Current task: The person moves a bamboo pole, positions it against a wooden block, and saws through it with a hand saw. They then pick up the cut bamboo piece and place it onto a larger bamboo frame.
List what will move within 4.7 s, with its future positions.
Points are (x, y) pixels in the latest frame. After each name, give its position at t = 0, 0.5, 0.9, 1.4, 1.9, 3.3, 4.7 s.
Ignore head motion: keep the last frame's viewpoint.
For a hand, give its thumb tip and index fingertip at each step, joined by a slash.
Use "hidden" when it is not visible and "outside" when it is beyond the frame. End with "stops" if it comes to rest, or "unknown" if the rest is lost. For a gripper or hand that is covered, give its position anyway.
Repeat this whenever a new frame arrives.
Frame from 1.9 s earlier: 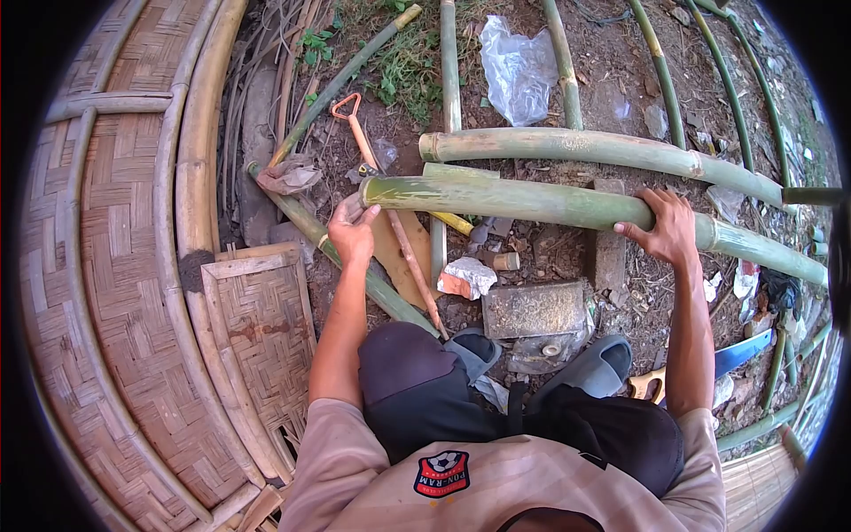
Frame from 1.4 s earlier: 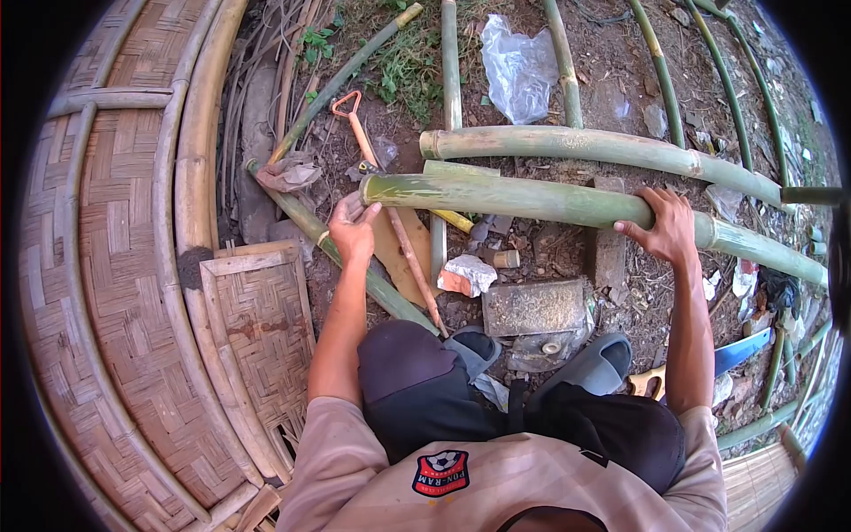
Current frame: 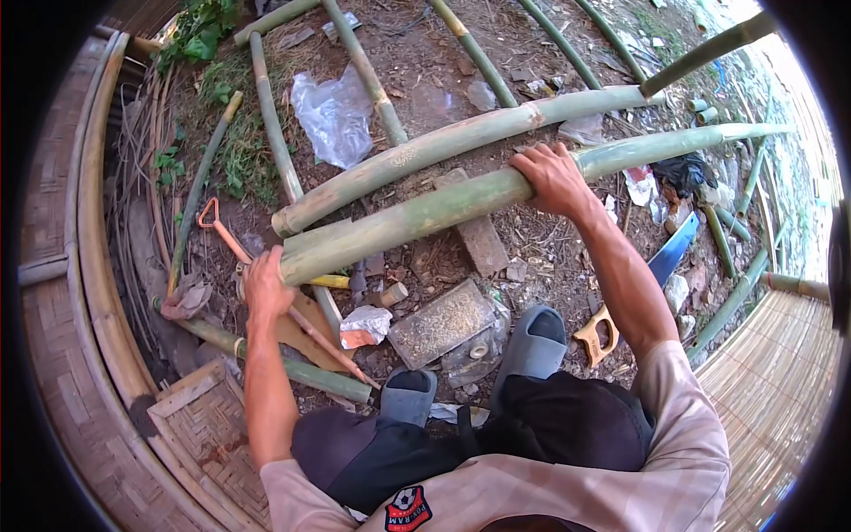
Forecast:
long thick green bamboo pole: (512, 185) (512, 203) stops
left hand: (291, 282)/(281, 250) (305, 303)/(292, 272) stops
right hand: (529, 197)/(516, 166) (538, 206)/(524, 188) stops

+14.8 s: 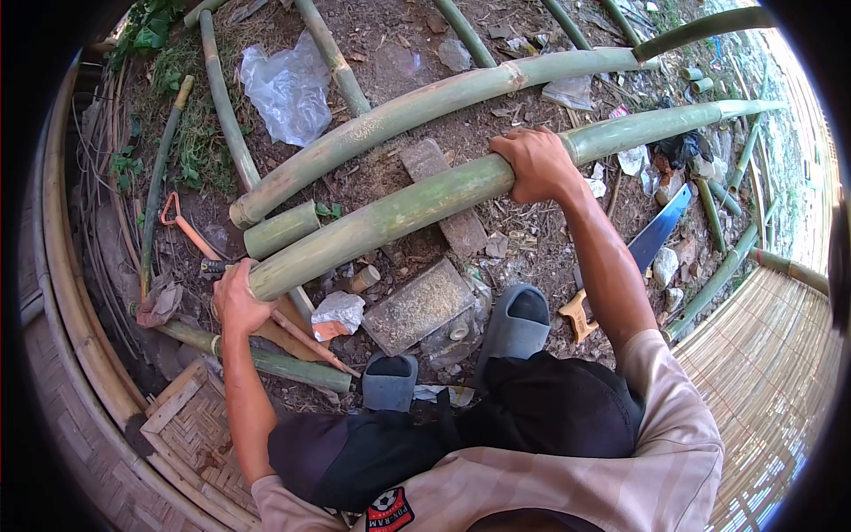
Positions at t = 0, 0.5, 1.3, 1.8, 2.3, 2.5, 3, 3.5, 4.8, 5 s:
long thick green bamboo pole: (495, 174) (495, 175) (495, 172) (553, 149) (493, 171) (458, 184) (443, 191) (458, 182) (465, 179) (466, 178)
left hand: (275, 299)/(258, 267) (274, 300)/(257, 267) (271, 300)/(255, 266) (271, 301)/(254, 268) (272, 299)/(255, 261) (261, 293)/(219, 267) (215, 302)/(217, 301) stops

